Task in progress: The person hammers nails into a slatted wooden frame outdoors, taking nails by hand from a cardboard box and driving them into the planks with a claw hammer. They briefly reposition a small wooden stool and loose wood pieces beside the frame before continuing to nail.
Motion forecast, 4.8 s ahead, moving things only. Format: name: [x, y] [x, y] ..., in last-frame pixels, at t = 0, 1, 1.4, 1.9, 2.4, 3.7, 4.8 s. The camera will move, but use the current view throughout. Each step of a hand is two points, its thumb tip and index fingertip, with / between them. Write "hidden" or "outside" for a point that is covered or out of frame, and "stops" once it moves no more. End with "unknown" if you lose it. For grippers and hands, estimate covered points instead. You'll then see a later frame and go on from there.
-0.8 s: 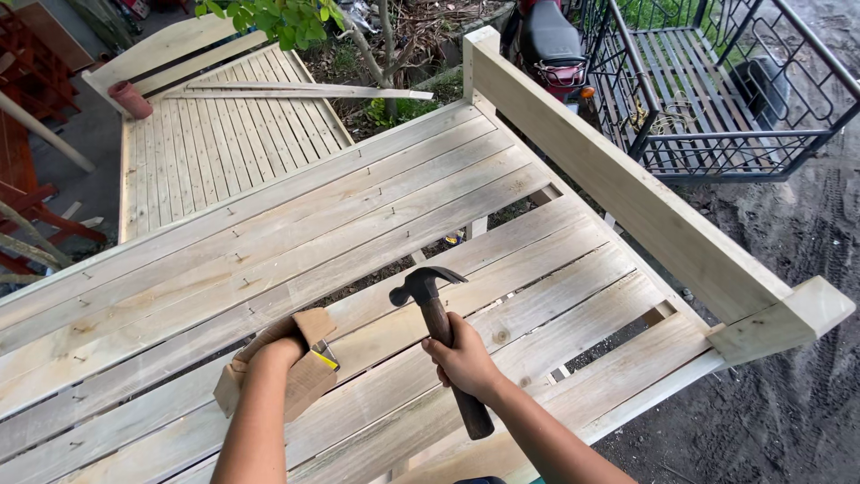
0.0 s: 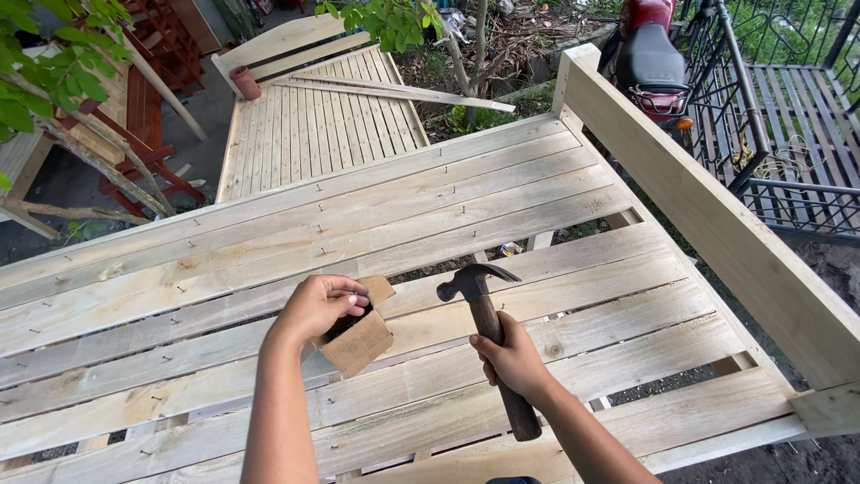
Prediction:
claw hammer with dark handle: [490, 333] [688, 419] outside outside outside outside [600, 350]
small metal nail: [356, 298] [619, 351] [701, 389] hidden hidden [746, 400] hidden
left hand: [353, 298]/[363, 294] [624, 357]/[629, 345] [704, 390]/[704, 384] [754, 423]/[750, 422] [755, 428]/[752, 429] [723, 425]/[741, 392] [443, 289]/[447, 288]
right hand: [471, 335]/[483, 338] [662, 411]/[673, 417] [753, 483]/outside outside outside outside [584, 334]/[588, 348]

